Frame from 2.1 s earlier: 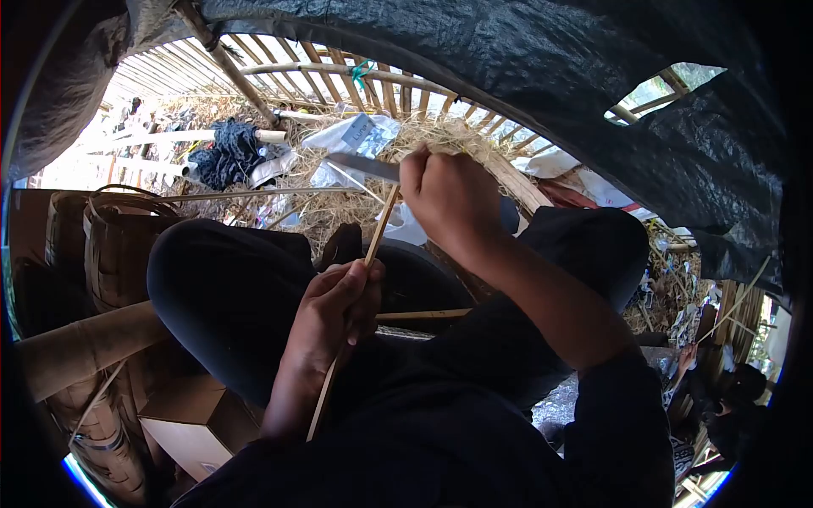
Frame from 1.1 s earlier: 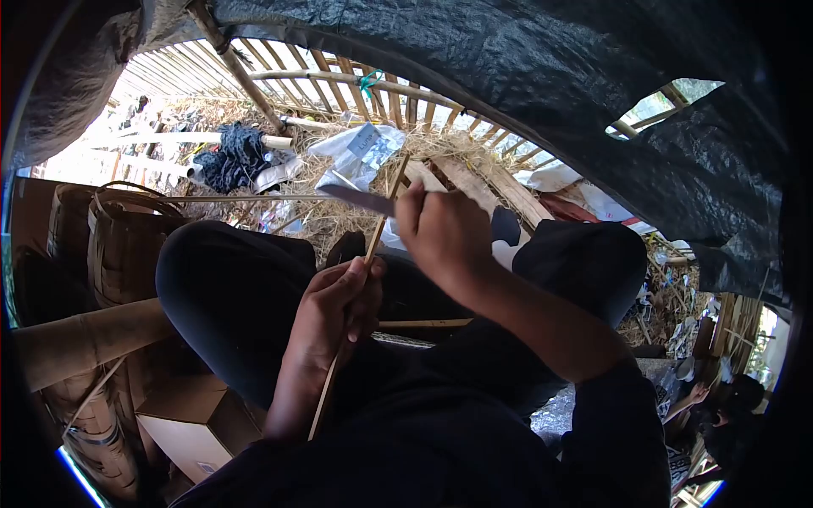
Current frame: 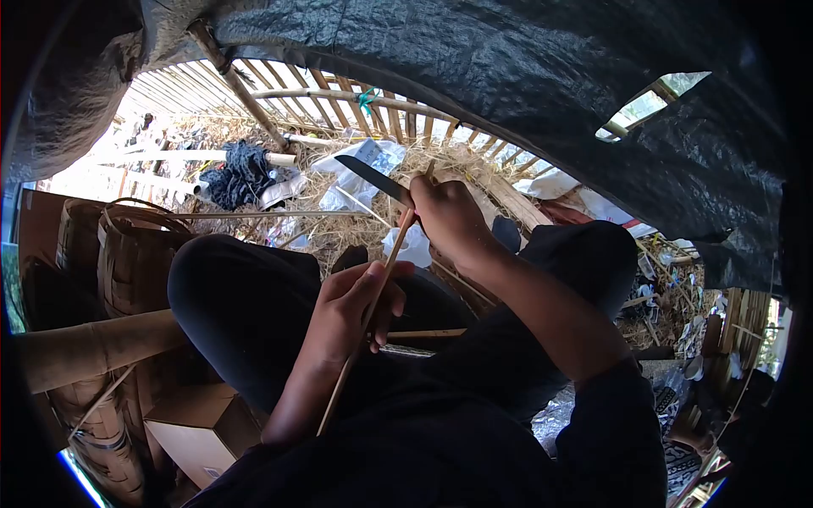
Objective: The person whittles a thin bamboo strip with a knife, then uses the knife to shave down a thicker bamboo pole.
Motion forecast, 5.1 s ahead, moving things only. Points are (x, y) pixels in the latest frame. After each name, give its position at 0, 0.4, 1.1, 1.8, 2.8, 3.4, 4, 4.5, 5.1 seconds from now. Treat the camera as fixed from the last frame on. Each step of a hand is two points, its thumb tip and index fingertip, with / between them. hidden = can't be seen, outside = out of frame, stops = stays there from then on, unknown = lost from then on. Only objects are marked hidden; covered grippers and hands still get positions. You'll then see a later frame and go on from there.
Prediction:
thin bamboo strip: (375, 302) (383, 285) (362, 260) (362, 248) (361, 256) (365, 253) (360, 255) stops
knife with pink handle: (399, 192) (446, 109) (398, 143) (406, 125) (396, 147) (404, 133) (386, 159) (365, 206) (381, 163)
left hand: (375, 256)/(406, 272) (374, 255)/(409, 293) (349, 255)/(367, 286) (344, 254)/(357, 275) (341, 260)/(354, 279) (347, 256)/(361, 280) (342, 256)/(359, 280) (340, 272)/(353, 274) (336, 268)/(347, 275)
right hand: (407, 176)/(407, 215) (450, 90)/(442, 124) (406, 136)/(440, 166) (413, 126)/(442, 158) (404, 146)/(435, 178) (408, 130)/(438, 167) (391, 157)/(419, 194) (379, 195)/(409, 226) (390, 165)/(418, 202)

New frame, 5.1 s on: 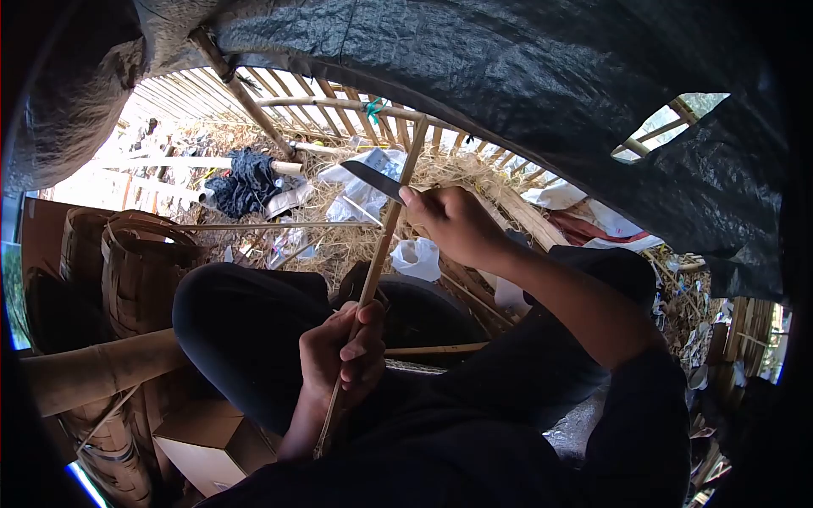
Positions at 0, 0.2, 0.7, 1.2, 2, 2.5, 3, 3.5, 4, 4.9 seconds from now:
thin bamboo strip: (371, 286) (362, 286) (359, 286) (371, 290) (373, 290) (373, 290) (370, 289) (365, 283) (358, 283) (354, 299)
knife with pink handle: (395, 190) (364, 240) (358, 245) (391, 201) (395, 197) (402, 191) (386, 223) (376, 225) (357, 249) (385, 147)
left hand: (350, 303)/(361, 312) (345, 308)/(354, 309) (341, 304)/(350, 309) (354, 295)/(373, 309) (357, 298)/(376, 315) (358, 299)/(375, 312) (353, 297)/(370, 309) (342, 301)/(356, 312) (336, 297)/(349, 314) (339, 264)/(376, 293)
right hand: (404, 193)/(433, 232) (382, 227)/(412, 260) (370, 247)/(402, 277) (397, 214)/(428, 244) (403, 204)/(434, 241) (409, 191)/(441, 226) (398, 227)/(434, 254) (387, 226)/(427, 259) (370, 254)/(404, 279) (369, 166)/(378, 193)

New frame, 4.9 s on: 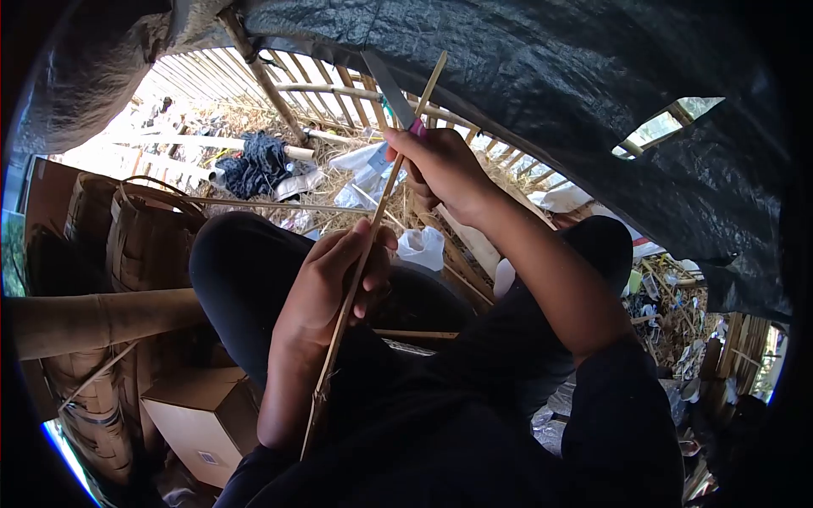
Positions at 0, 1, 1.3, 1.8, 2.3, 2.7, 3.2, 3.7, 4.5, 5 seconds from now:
thin bamboo strip: (367, 250) (370, 222) (403, 210) (395, 183) (395, 185) (385, 183) (380, 203) (370, 205) (369, 207) (359, 205)
knife with pink handle: (406, 117) (420, 106) (454, 109) (444, 85) (417, 112) (413, 115) (413, 113) (402, 126) (381, 170) (373, 174)
left hand: (357, 211)/(389, 244) (350, 224)/(377, 248) (380, 222)/(411, 252) (362, 212)/(384, 238) (363, 214)/(383, 238) (356, 213)/(379, 235) (361, 223)/(384, 250) (349, 226)/(373, 252) (348, 225)/(373, 250) (340, 222)/(367, 245)
right hand: (391, 131)/(396, 158) (427, 110)/(440, 144) (444, 123)/(457, 125) (448, 89)/(463, 116) (423, 113)/(437, 142) (419, 121)/(443, 153) (418, 111)/(444, 141) (404, 135)/(431, 163) (390, 169)/(418, 196) (378, 177)/(402, 206)

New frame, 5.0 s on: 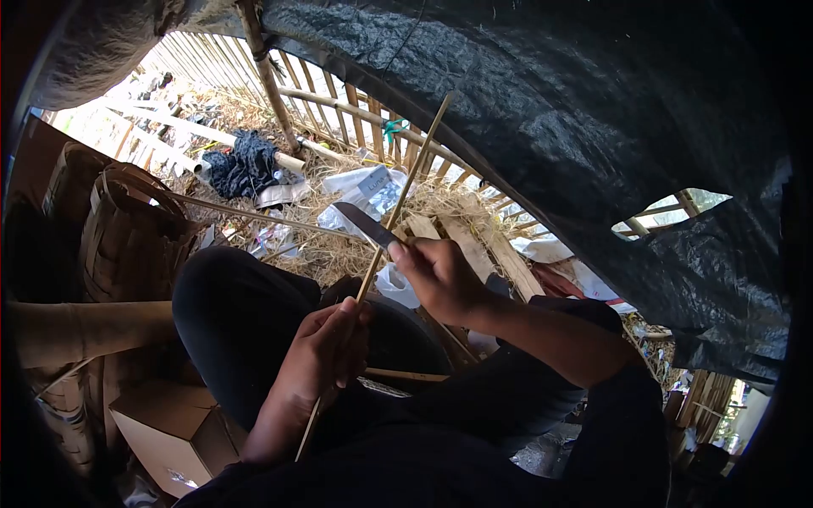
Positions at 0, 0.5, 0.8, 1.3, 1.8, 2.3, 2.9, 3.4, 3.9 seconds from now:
knife with pink handle: (386, 239) (393, 215) (391, 215) (414, 200) (398, 213) (411, 203) (410, 202) (427, 183) (429, 177)
left hand: (348, 292)/(374, 319) (344, 295)/(369, 319) (342, 295)/(367, 320) (329, 296)/(353, 323) (355, 297)/(371, 322) (358, 302)/(369, 330) (359, 301)/(371, 328) stops
right hand: (392, 246)/(410, 275) (396, 234)/(413, 264) (399, 228)/(416, 261) (420, 204)/(430, 235) (407, 218)/(428, 250) (416, 208)/(440, 241) (421, 203)/(443, 238) (433, 187)/(455, 226) (436, 185)/(454, 220)

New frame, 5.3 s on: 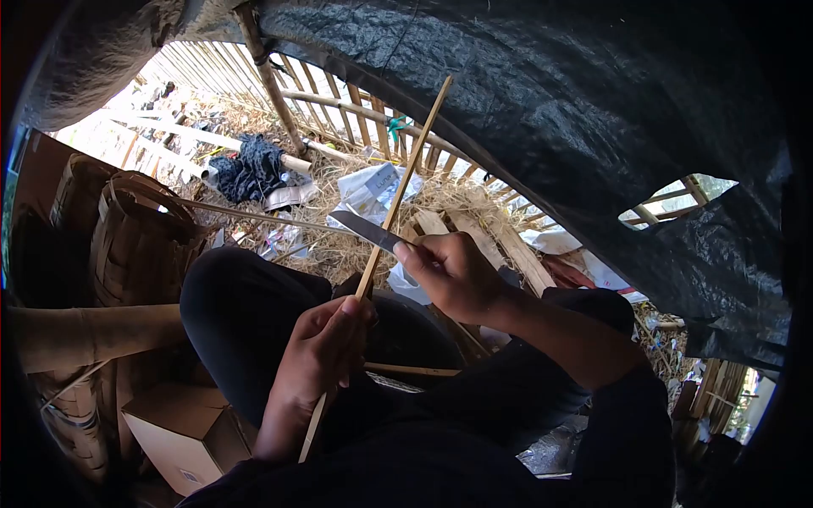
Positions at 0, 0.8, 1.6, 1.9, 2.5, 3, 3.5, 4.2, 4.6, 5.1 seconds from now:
thin bamboo strip: (371, 267) (376, 267) (376, 263) (381, 265) (402, 304) (407, 295) (407, 292) (425, 286) (416, 282) (410, 274)
knife with pink handle: (390, 241) (388, 250) (371, 275) (378, 270) (437, 201) (466, 204) (419, 255) (474, 172) (472, 176) (427, 233)
left hand: (352, 291)/(373, 319) (355, 290)/(377, 318) (353, 289)/(378, 312) (349, 292)/(381, 310) (398, 286)/(421, 304) (387, 302)/(407, 332) (387, 292)/(407, 319) (400, 302)/(421, 340) (383, 301)/(398, 339) (378, 300)/(390, 337)
right hand: (400, 249)/(423, 275) (403, 247)/(430, 277) (385, 277)/(419, 303) (396, 274)/(428, 292) (429, 222)/(447, 245) (487, 194)/(477, 234) (432, 259)/(444, 279) (457, 193)/(453, 212) (485, 181)/(482, 200) (439, 250)/(449, 268)

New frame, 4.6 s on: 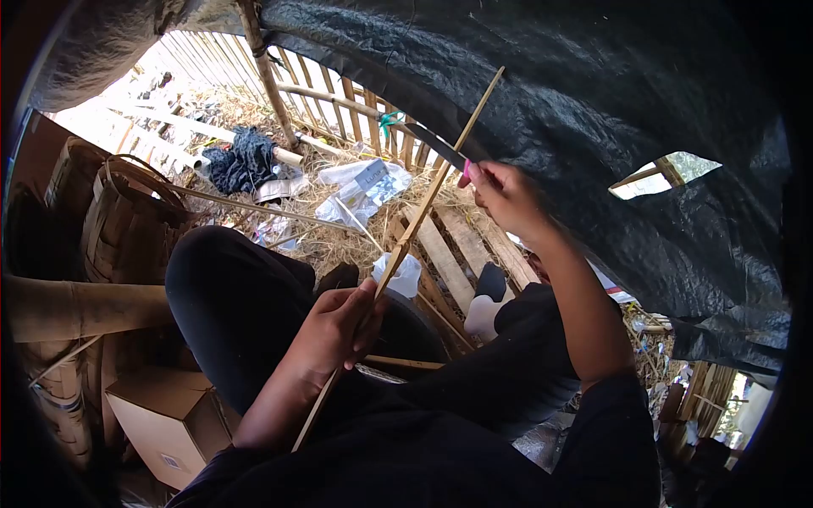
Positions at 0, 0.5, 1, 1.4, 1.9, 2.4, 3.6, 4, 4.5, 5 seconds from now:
thin bamboo strip: (399, 255) (394, 247) (394, 241) (394, 239) (388, 238) (387, 233) (371, 244) (369, 240) (376, 244) (380, 238)
knife with pink handle: (457, 160) (411, 211) (410, 206) (384, 239) (393, 222) (386, 231) (394, 196) (429, 155) (425, 157) (393, 204)
left hand: (366, 273)/(380, 312) (362, 272)/(372, 309) (359, 267)/(369, 306) (356, 268)/(370, 306) (353, 268)/(367, 302) (350, 265)/(367, 300) (348, 266)/(364, 302) (338, 267)/(357, 303) (345, 273)/(363, 309) (343, 271)/(361, 310)
right hand: (469, 164)/(466, 185) (422, 227)/(433, 247) (423, 222)/(434, 244) (405, 242)/(415, 262) (405, 234)/(416, 253) (398, 244)/(407, 259) (403, 205)/(415, 219) (433, 165)/(440, 182) (428, 163)/(441, 186) (413, 201)/(416, 227)

